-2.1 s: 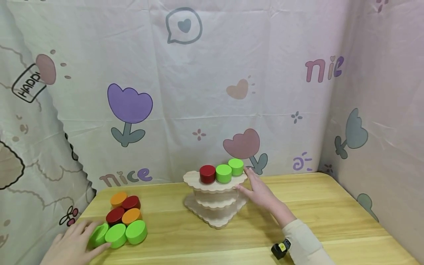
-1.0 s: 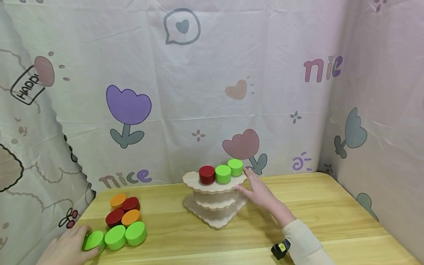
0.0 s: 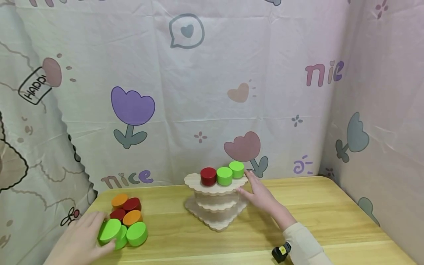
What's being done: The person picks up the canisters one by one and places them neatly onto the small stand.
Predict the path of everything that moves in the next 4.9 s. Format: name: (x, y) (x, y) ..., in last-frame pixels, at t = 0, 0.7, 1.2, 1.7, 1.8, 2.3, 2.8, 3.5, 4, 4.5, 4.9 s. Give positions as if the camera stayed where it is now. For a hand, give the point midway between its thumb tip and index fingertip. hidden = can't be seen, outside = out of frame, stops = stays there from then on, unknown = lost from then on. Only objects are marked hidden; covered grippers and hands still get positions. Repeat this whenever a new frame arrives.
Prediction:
green round canister: (110, 232) (139, 226) (157, 211) (174, 193) (177, 190) (187, 176) (191, 174) (194, 172) stops
left hand: (106, 235) (136, 228) (153, 213) (170, 194) (173, 190) (183, 177) (187, 173) (191, 172) (185, 178) (175, 202) (149, 219)

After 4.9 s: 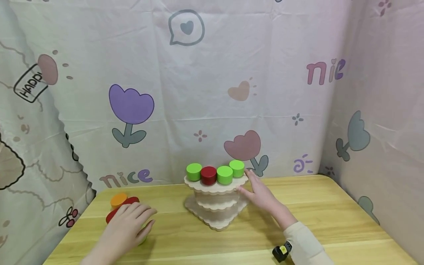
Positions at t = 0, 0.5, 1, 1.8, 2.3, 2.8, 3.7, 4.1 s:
green round canister: (115, 237) (115, 237) (117, 237) (117, 237) (116, 233) (124, 229) (167, 224) (182, 219)
left hand: (149, 219) (120, 231) (113, 238) (112, 241) (111, 237) (121, 233) (164, 226) (179, 220)

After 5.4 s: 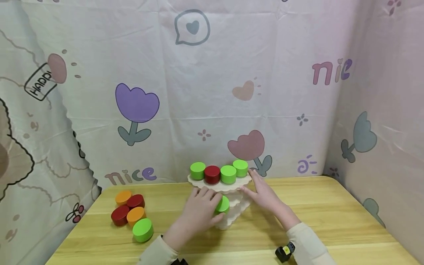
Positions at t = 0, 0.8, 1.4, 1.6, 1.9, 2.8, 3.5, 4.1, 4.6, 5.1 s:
green round canister: (222, 205) (231, 200) stops
green round canister: (143, 230) (143, 230) (143, 230) (143, 230) (143, 230) (143, 230) (144, 228) (142, 228) (147, 229) (163, 224)
left hand: (219, 208) (227, 205) (227, 197) (227, 198) (225, 203) (174, 226) (143, 229) (138, 232) (144, 232) (161, 227)

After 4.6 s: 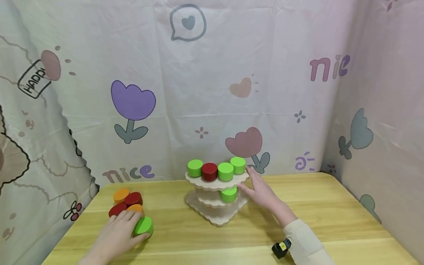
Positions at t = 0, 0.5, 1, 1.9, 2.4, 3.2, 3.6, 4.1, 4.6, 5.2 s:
green round canister: (144, 227) (160, 222) (182, 208) (209, 199) (211, 196) stops
left hand: (142, 230) (158, 225) (180, 210) (207, 202) (207, 201) (202, 198) (188, 202) (157, 207) (135, 212) (127, 216)

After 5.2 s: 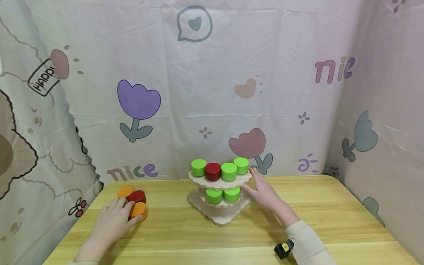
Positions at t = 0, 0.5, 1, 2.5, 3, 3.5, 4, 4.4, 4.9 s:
orange round canister: (138, 212) (140, 214) (141, 215) (190, 217) (218, 219) (230, 221) (227, 219) (230, 217) (236, 213)
left hand: (131, 214) (133, 216) (134, 217) (185, 219) (213, 221) (225, 224) (223, 221) (226, 222) (229, 216)

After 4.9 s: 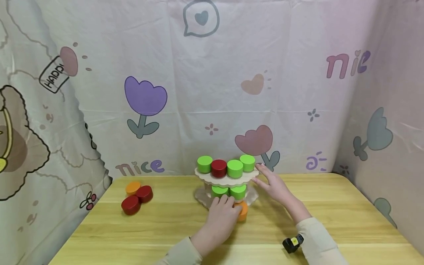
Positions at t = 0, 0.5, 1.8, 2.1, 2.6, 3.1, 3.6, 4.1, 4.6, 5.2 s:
orange round canister: (241, 211) (245, 206) (247, 200) (248, 199) stops
left hand: (234, 214) (238, 210) (246, 224) (248, 220) (248, 217) (246, 219) (225, 223) (190, 219) (158, 207) (129, 205)

